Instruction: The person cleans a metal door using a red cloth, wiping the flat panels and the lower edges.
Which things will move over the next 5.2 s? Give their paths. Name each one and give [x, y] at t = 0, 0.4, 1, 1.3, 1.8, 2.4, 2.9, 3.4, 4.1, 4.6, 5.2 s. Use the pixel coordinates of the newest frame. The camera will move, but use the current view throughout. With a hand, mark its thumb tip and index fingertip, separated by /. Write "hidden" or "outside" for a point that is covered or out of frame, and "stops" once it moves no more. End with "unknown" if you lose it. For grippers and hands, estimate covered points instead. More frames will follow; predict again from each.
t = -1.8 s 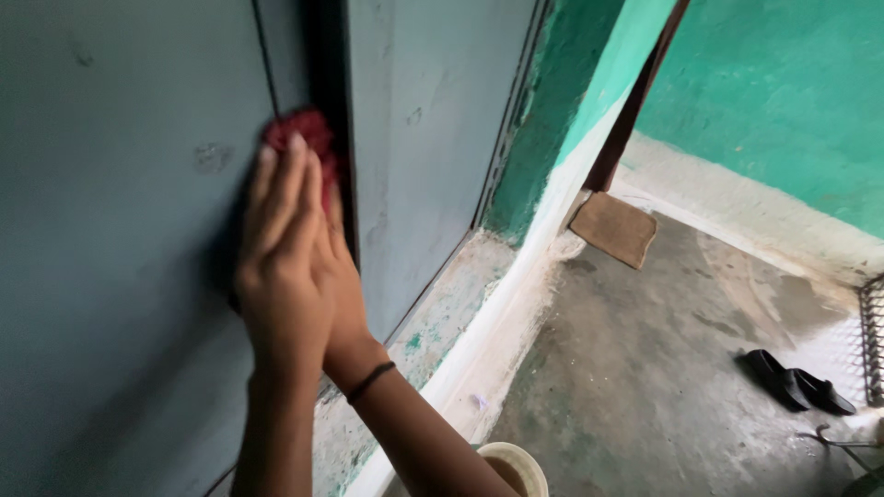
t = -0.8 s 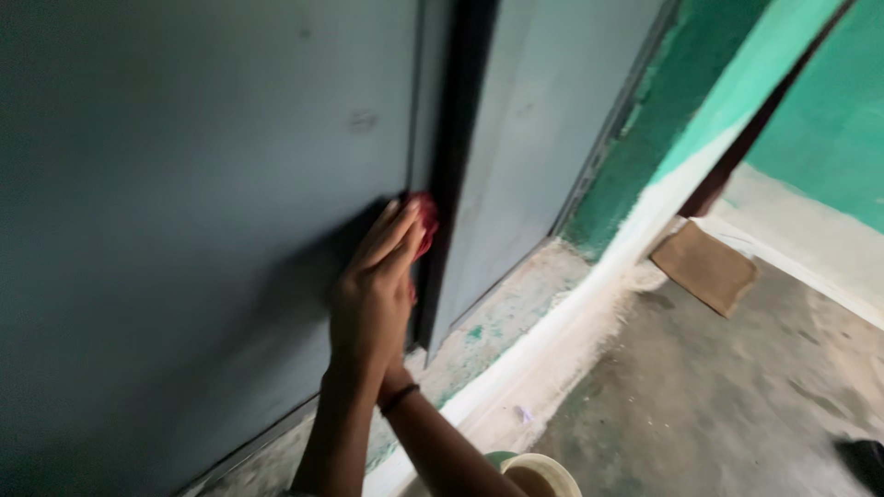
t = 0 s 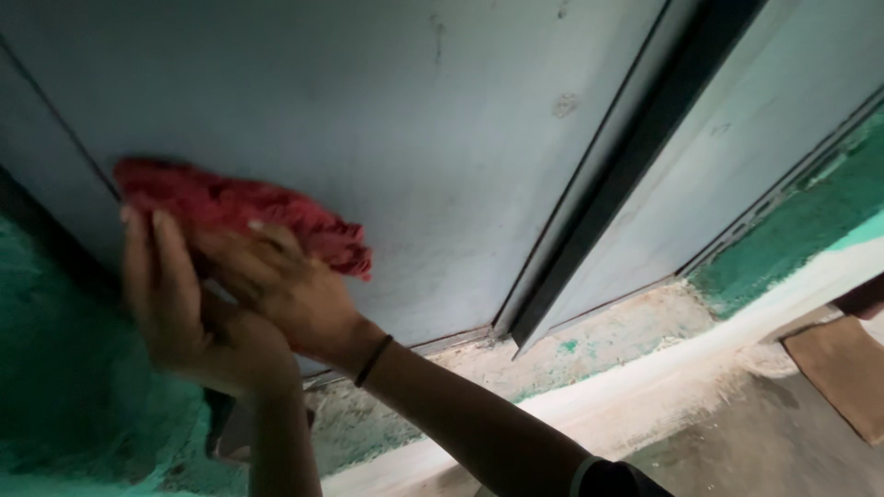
red cloth: [242, 210] [344, 247] [489, 229] [453, 199] [284, 261] [433, 221] [491, 227] [313, 255] [499, 166] [465, 269] [341, 333]
left hand: [179, 269]/[166, 213] [342, 285]/[329, 245] [533, 255]/[558, 214] [461, 242]/[481, 210] [235, 298]/[190, 270] [424, 256]/[383, 218] [476, 240]/[482, 230] [298, 279]/[301, 251] [490, 204]/[501, 167] [445, 280]/[469, 258] [322, 337]/[322, 323]
right hand: [230, 297]/[194, 262] [341, 305]/[328, 272] [493, 279]/[531, 233] [420, 270]/[462, 222] [267, 305]/[236, 272] [432, 263]/[424, 249] [477, 277]/[489, 236] [294, 294]/[311, 271] [475, 207]/[506, 188] [448, 281]/[461, 281] [310, 339]/[322, 333]

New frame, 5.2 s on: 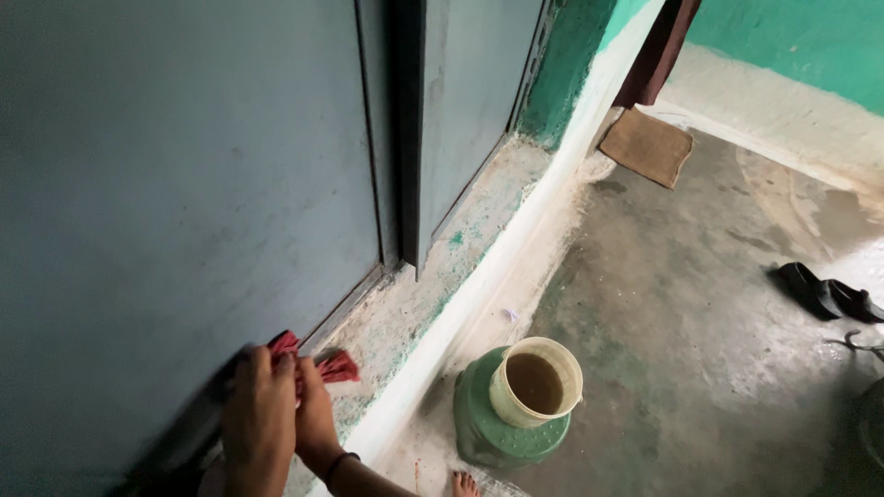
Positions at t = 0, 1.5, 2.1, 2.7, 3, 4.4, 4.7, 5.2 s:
red cloth: [301, 358] [559, 113] [461, 188] [440, 88] [443, 171] [429, 249] [435, 190] outside
left hand: [287, 372]/[277, 362] [536, 148]/[536, 84] [444, 215]/[454, 182] [399, 160]/[401, 158] [412, 197]/[411, 178] [412, 266]/[412, 261] [423, 200]/[413, 195] outside
right hand: [275, 385]/[282, 372] [540, 180]/[584, 111] [439, 223]/[458, 194] [440, 121]/[467, 77] [439, 185]/[465, 143] [432, 260]/[431, 233] [438, 194]/[437, 172] outside

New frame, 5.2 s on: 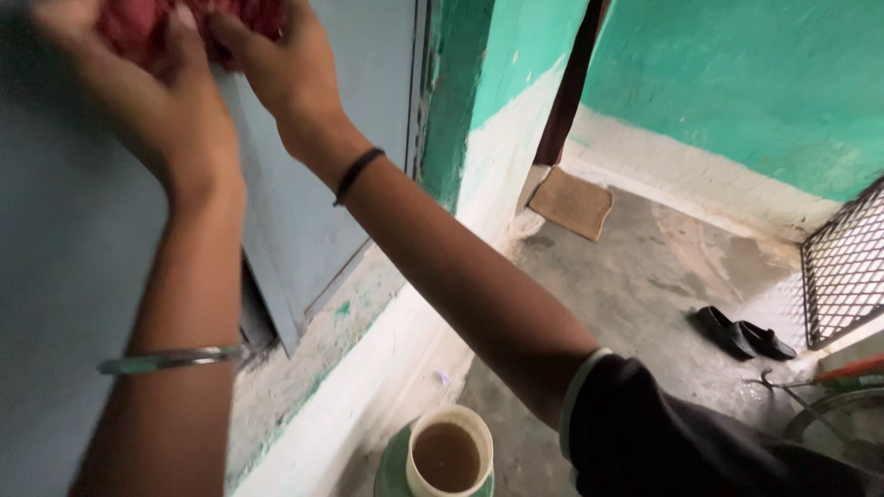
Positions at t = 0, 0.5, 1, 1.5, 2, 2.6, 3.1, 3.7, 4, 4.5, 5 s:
red cloth: [186, 23] outside outside outside outside outside outside hidden hidden hidden outside
left hand: [181, 29]/[125, 10] outside outside unknown
right hand: [221, 15]/[228, 14] outside outside outside outside outside outside unknown

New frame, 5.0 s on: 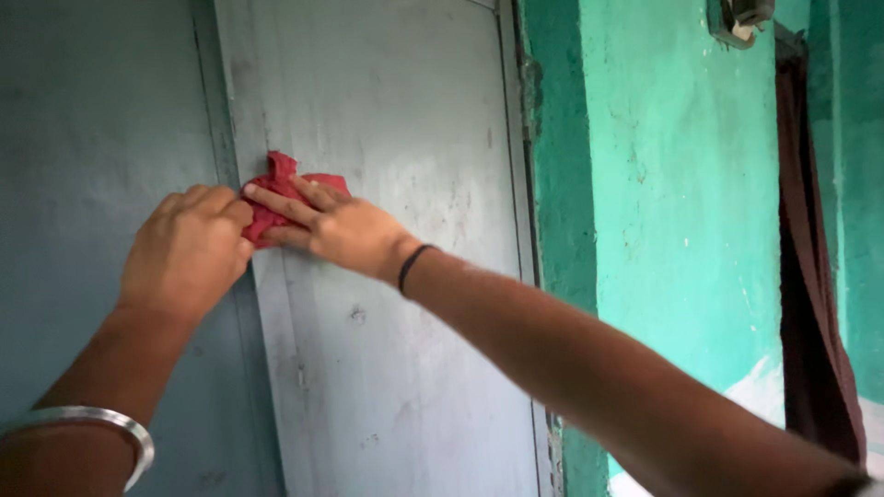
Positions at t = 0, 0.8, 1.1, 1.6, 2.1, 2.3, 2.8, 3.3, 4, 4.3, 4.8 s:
red cloth: [283, 200] outside outside outside outside outside outside outside [438, 7] outside outside
left hand: [243, 241]/[241, 221] outside outside outside outside [360, 11]/outside [419, 16]/outside [423, 21]/outside [399, 19]/outside outside outside
right hand: [307, 229]/[259, 222] [302, 40]/outside outside outside outside outside outside [433, 18]/outside [415, 35]/[419, 4] [319, 2]/outside [258, 29]/outside

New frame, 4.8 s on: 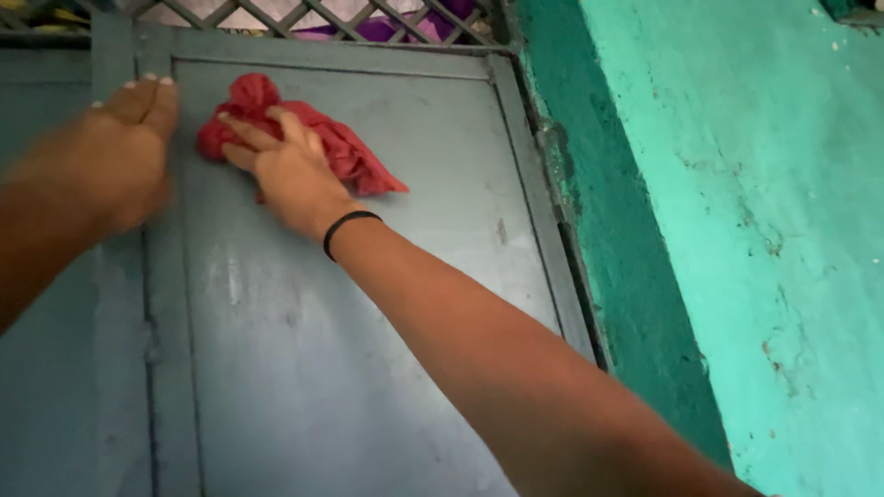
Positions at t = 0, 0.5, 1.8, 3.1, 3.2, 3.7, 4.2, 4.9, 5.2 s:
red cloth: [290, 135] [279, 288] [446, 393] [635, 446] [635, 480] outside outside outside outside
left hand: [153, 172]/[154, 86] [194, 333]/[205, 224] [441, 471]/[434, 408] [589, 484]/[622, 433] outside/[618, 459] outside outside outside outside
right hand: [277, 195]/[227, 151] [272, 347]/[216, 345] [491, 464]/[442, 453] outside/[601, 486] outside outside outside outside outside

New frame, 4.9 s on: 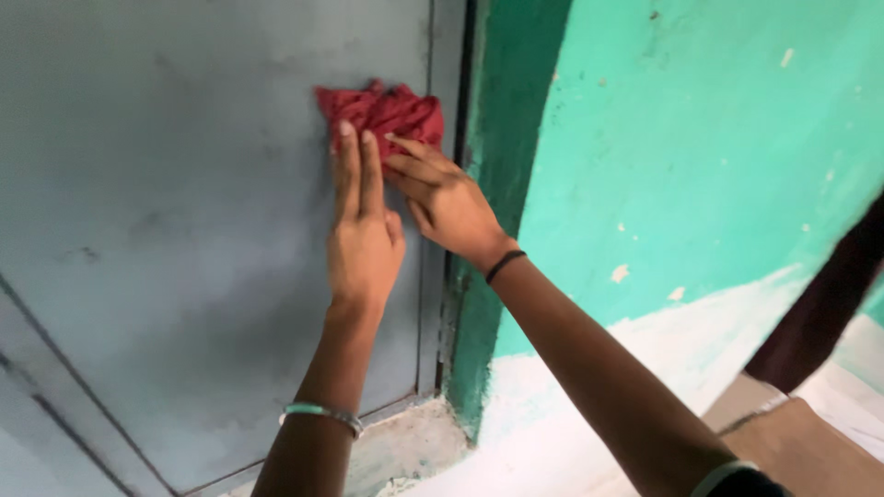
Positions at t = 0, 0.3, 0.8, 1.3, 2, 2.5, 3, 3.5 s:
red cloth: [384, 121] [436, 181] [287, 267] [146, 385] [430, 224] [391, 322] [254, 440] [355, 387]
left hand: [382, 215]/[363, 136] [410, 237]/[419, 183] [258, 316]/[259, 274] [173, 428]/[117, 415] [419, 258]/[425, 227] [356, 355]/[363, 342] [233, 469]/[233, 453] [356, 412]/[352, 403]
right hand: [414, 195]/[384, 173] [435, 243]/[423, 223] [287, 322]/[271, 312] [173, 436]/[161, 424] [432, 262]/[439, 226] [379, 356]/[386, 349] [282, 468]/[257, 459] [390, 406]/[370, 402]

